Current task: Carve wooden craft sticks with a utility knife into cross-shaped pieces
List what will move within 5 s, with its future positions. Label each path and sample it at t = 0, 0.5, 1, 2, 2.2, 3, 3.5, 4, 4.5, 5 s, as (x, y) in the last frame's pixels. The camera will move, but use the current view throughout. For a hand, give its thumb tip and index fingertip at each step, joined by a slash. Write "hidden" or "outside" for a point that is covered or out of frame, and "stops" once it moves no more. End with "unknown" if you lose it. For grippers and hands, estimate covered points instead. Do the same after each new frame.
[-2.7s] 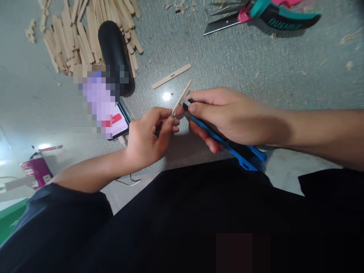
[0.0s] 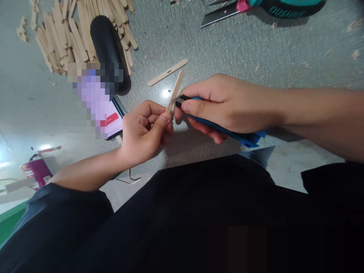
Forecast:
blue utility knife: (220, 125) (213, 117) (211, 115) (213, 114) (217, 114) (213, 110) (212, 94) (197, 106) (221, 41) (242, 39)
slotted wooden craft stick: (175, 93) (180, 99) (176, 92) (178, 93) (181, 96) (177, 95) (172, 93) (172, 89) (168, 89) (167, 88)
left hand: (181, 111)/(168, 120) (182, 114)/(169, 122) (182, 109)/(168, 117) (187, 110)/(172, 117) (188, 114)/(175, 116) (184, 109)/(172, 119) (180, 105)/(168, 118) (178, 107)/(167, 115) (177, 107)/(165, 114) (173, 105)/(164, 114)
right hand: (179, 108)/(184, 122) (183, 113)/(198, 127) (175, 108)/(187, 119) (180, 112)/(187, 123) (181, 114)/(184, 126) (181, 112)/(188, 122) (181, 96)/(189, 103) (176, 113)/(181, 102) (196, 56)/(203, 48) (178, 66)/(181, 72)

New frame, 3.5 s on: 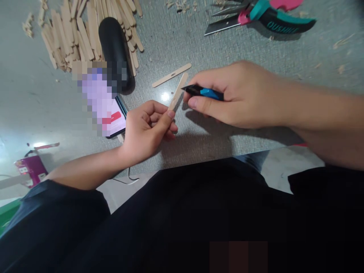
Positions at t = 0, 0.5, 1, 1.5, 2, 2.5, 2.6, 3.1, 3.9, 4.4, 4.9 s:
blue utility knife: (216, 97) (200, 108) (224, 48) (243, 49) stops
slotted wooden craft stick: (177, 94) (176, 90) (173, 90) (172, 89) (168, 85) (168, 86) (169, 87) (168, 93) (172, 82) (176, 98) (177, 113)
slotted wooden craft stick: (171, 75) (171, 75) (171, 75) (169, 77) (193, 66) (175, 90) (178, 91) (178, 96) (181, 96) (182, 111) (181, 125)
left hand: (184, 106)/(171, 118) (182, 108)/(170, 116) (181, 108)/(168, 114) (177, 106)/(167, 114) (170, 104)/(163, 111) (170, 104)/(162, 112) (171, 104)/(162, 112) (170, 113)/(166, 117) (181, 104)/(158, 110) (191, 127)/(165, 123) (194, 149)/(165, 138)
right hand: (185, 98)/(192, 105) (178, 114)/(183, 104) (200, 61)/(206, 54) (182, 69)/(184, 75) (215, 61)/(220, 61) (215, 93)/(196, 95) (212, 92)/(199, 95) (203, 102)/(202, 107) (196, 102)/(195, 116) (187, 114)/(193, 123) (185, 129)/(186, 136)

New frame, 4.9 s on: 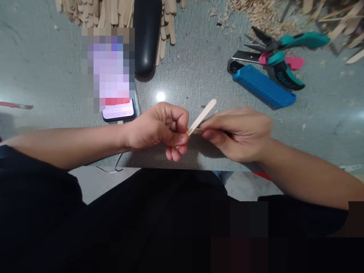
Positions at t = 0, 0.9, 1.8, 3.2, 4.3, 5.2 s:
blue utility knife: (262, 86) (262, 86) (262, 86) (263, 82) (233, 91) (215, 95)
slotted wooden craft stick: (201, 118) (206, 108) (200, 121) (189, 82) (177, 77) (180, 74)
slotted wooden craft stick: (200, 131) (217, 114) (194, 134) (209, 76) stops
left hand: (207, 157)/(178, 138) (221, 141)/(181, 127) (201, 156)/(182, 139) (200, 97)/(182, 110) (184, 96)/(176, 101) (189, 98)/(171, 103)
right hand: (198, 135)/(191, 142) (216, 114)/(213, 126) (188, 135)/(188, 145) (242, 91)/(260, 81) (220, 125)/(221, 43) (209, 109)/(203, 96)

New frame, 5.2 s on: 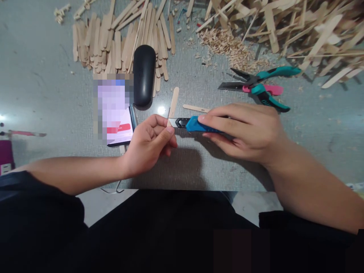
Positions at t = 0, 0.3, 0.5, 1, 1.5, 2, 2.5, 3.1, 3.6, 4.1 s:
blue utility knife: (204, 125) (206, 122) (205, 124) (223, 109) (211, 118) (230, 95) (238, 87) (233, 89) (225, 104) (322, 106)
slotted wooden craft stick: (173, 108) (177, 111) (177, 112) (177, 113) (177, 113) (166, 116) (170, 115) (174, 115) (172, 114) (174, 116)
slotted wooden craft stick: (197, 108) (197, 108) (197, 108) (197, 108) (197, 108) (197, 108) (197, 108) (197, 108) (208, 106) (208, 138)
left hand: (181, 127)/(167, 130) (184, 132)/(169, 133) (183, 134)/(168, 133) (186, 134)/(170, 135) (185, 134)/(170, 135) (178, 135)/(161, 146) (182, 129)/(183, 142) (184, 129)/(184, 139) (181, 127)/(183, 137) (185, 127)/(183, 136)
right hand: (202, 133)/(194, 125) (206, 129)/(198, 121) (204, 130)/(194, 123) (217, 118)/(212, 101) (208, 127)/(200, 115) (222, 106)/(222, 87) (224, 104)/(226, 77) (224, 106)/(219, 91) (216, 114)/(220, 116) (212, 134)/(221, 137)

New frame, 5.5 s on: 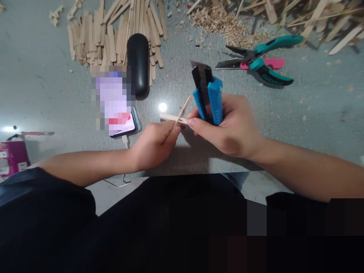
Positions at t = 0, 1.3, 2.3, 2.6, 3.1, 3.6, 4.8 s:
blue utility knife: (207, 95) (210, 93) (213, 100) (220, 93) (211, 103) (223, 91) (223, 84)
slotted wooden craft stick: (182, 113) (181, 115) (183, 116) (187, 120) (183, 116) (186, 119) (185, 122)
slotted wooden craft stick: (179, 119) (179, 116) (178, 123) (181, 127) (177, 123) (181, 125) (183, 123)
left hand: (180, 124)/(171, 143) (189, 118)/(172, 110) (186, 133)/(183, 130) (190, 136)/(182, 134) (185, 132)/(181, 132) (186, 134)/(182, 134) (188, 121)/(184, 128)
right hand: (185, 123)/(196, 127) (184, 123)/(195, 118) (185, 132)/(196, 125) (186, 131)/(197, 124) (184, 133)/(190, 124) (188, 127)/(197, 124) (188, 120)/(200, 118)

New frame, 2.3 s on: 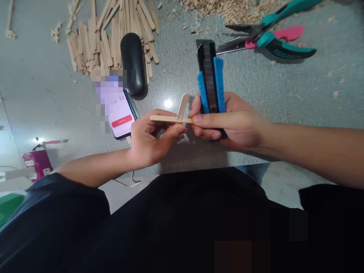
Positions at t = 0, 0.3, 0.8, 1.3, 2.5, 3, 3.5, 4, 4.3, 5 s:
blue utility knife: (210, 89) (217, 81) (208, 93) (218, 78) (219, 70) (220, 90) (196, 124) (198, 120) (201, 120) (209, 120)
slotted wooden craft stick: (182, 111) (186, 114) (180, 111) (184, 113) (185, 116) (168, 102) (168, 105) (168, 103) (172, 112) (174, 111)
slotted wooden craft stick: (176, 119) (179, 122) (174, 118) (177, 121) (182, 118) (170, 101) (170, 100) (173, 102) (181, 107) (179, 107)
left hand: (187, 128)/(183, 125) (191, 130)/(182, 130) (184, 128)/(180, 128) (186, 129)/(182, 130) (187, 115)/(185, 123) (170, 102)/(165, 111) (165, 106)/(162, 112) (170, 105)/(167, 111) (180, 111)/(172, 115) (193, 118)/(169, 121)
right hand: (183, 127)/(196, 118) (185, 126)/(197, 118) (182, 129)/(189, 118) (184, 122)/(197, 117) (188, 114)/(200, 111) (216, 94)/(214, 122) (182, 129)/(189, 131) (183, 127)/(183, 124) unknown

